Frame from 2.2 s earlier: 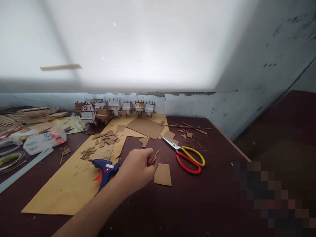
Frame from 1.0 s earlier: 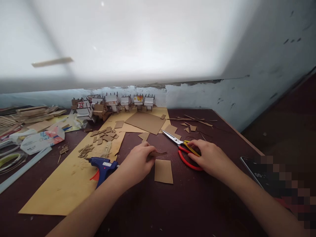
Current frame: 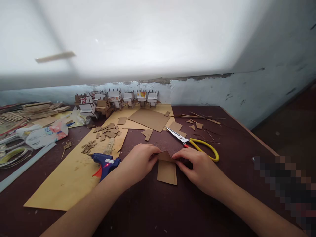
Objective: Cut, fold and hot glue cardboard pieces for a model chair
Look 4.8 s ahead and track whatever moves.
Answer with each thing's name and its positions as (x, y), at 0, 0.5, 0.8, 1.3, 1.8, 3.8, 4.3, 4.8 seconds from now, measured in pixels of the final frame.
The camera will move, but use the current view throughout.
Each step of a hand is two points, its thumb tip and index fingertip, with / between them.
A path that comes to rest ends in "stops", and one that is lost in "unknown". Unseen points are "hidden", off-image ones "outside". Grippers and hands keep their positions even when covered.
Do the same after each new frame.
pointed notched cardboard piece: (165, 157) (168, 156) (159, 152) (160, 156) (160, 157) (79, 176) (83, 179) (140, 196)
rectangular cardboard piece: (167, 172) (167, 172) (167, 172) (170, 166) stops
blue hot glue gun: (106, 162) (106, 162) (106, 162) (106, 162) (106, 162) (107, 157) (129, 136) (198, 123)
red and yellow scissors: (192, 144) (192, 144) (192, 144) (192, 144) (190, 144) (202, 140) stops
left hand: (158, 156)/(164, 157) (162, 158)/(164, 163) (160, 155)/(153, 165) (159, 158)/(152, 169) (160, 161)/(153, 171) (78, 181)/(86, 194) (83, 183)/(89, 189) (137, 211)/(126, 226)
right hand: (179, 160)/(172, 160) (180, 157)/(173, 156) (173, 170)/(170, 155) (172, 175)/(170, 160) (194, 151)/(194, 145) (104, 177)/(112, 172) (125, 152)/(133, 151) (195, 134)/(196, 132)

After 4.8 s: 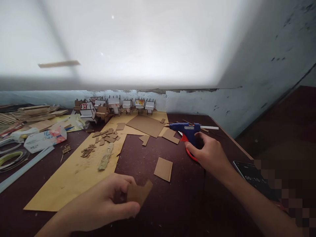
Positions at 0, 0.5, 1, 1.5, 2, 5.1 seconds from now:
pointed notched cardboard piece: (139, 194) (150, 201) stops
rectangular cardboard piece: (163, 169) (163, 169) (169, 170) (169, 156) (163, 149) hidden
blue hot glue gun: (189, 130) (198, 136) (192, 149) (193, 149) (199, 148) (190, 150)
left hand: (137, 204)/(129, 217) (158, 178)/(166, 158) (163, 180)/(171, 158) (165, 168)/(169, 151) (162, 153)/(159, 166) unknown
right hand: (186, 140)/(187, 138) (192, 145)/(192, 146) (179, 153)/(179, 155) (177, 155)/(179, 153) (185, 148)/(184, 157) (180, 153)/(179, 162)

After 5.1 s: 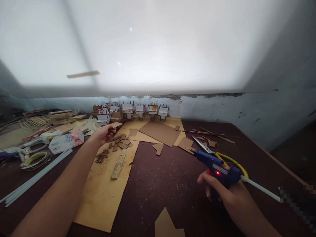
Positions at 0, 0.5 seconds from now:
blue hot glue gun: (219, 169) (233, 174)
right hand: (204, 170)/(203, 182) (212, 174)/(209, 185)

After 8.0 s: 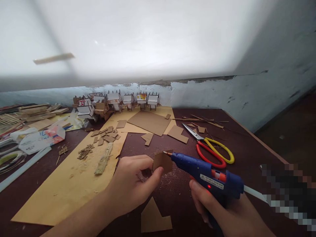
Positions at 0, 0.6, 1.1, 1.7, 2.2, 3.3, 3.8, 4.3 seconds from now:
rectangular cardboard piece: (162, 163) (162, 162) (162, 161) (161, 160) (161, 160) (160, 158) (160, 151) (95, 162)
blue hot glue gun: (210, 176) (209, 175) (208, 174) (208, 172) (209, 171) (209, 169) (206, 154) (119, 172)
left hand: (159, 168)/(146, 180) (159, 167)/(145, 181) (158, 166)/(143, 180) (158, 166)/(144, 179) (158, 166)/(144, 180) (157, 164)/(142, 179) (151, 151)/(144, 169) (78, 166)/(71, 200)
right hand: (187, 180)/(200, 201) (189, 177)/(199, 200) (191, 174)/(202, 198) (191, 172)/(203, 198) (191, 171)/(205, 201) (192, 170)/(203, 198) (187, 158)/(188, 166) (96, 154)/(100, 164)

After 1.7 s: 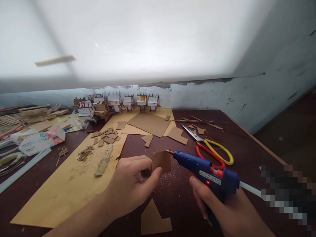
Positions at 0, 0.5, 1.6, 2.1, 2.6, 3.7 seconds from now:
pointed notched cardboard piece: (154, 220) (154, 220) (154, 220) (154, 220) (154, 220) (206, 236)
rectangular cardboard piece: (161, 162) (161, 161) (160, 160) (160, 152) (97, 163) (170, 203)
blue hot glue gun: (208, 174) (208, 172) (208, 170) (205, 156) (119, 174) (112, 157)
left hand: (157, 167)/(143, 181) (157, 167)/(144, 181) (157, 166)/(142, 181) (150, 152)/(144, 171) (79, 167)/(72, 202) (163, 208)/(158, 232)
right hand: (190, 174)/(202, 200) (190, 172)/(205, 202) (191, 171)/(203, 199) (186, 159)/(188, 168) (97, 156)/(100, 165) (227, 234)/outside

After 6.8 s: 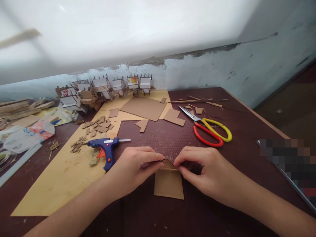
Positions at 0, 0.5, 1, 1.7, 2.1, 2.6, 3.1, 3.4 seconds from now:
pointed notched cardboard piece: (167, 165) (168, 166) (168, 166) (172, 157) (174, 161) stops
rectangular cardboard piece: (169, 184) (169, 184) (169, 184) (171, 167) (179, 170) stops
left hand: (162, 164)/(168, 164) (163, 164)/(169, 164) (163, 165)/(169, 163) (158, 163)/(167, 162) (161, 169)/(170, 171) (162, 174)/(173, 168) (161, 174)/(172, 167) (160, 172)/(172, 165)
right hand: (183, 167)/(176, 171) (184, 168)/(176, 172) (184, 168)/(176, 172) (173, 165)/(167, 154) (170, 172)/(160, 155) stops

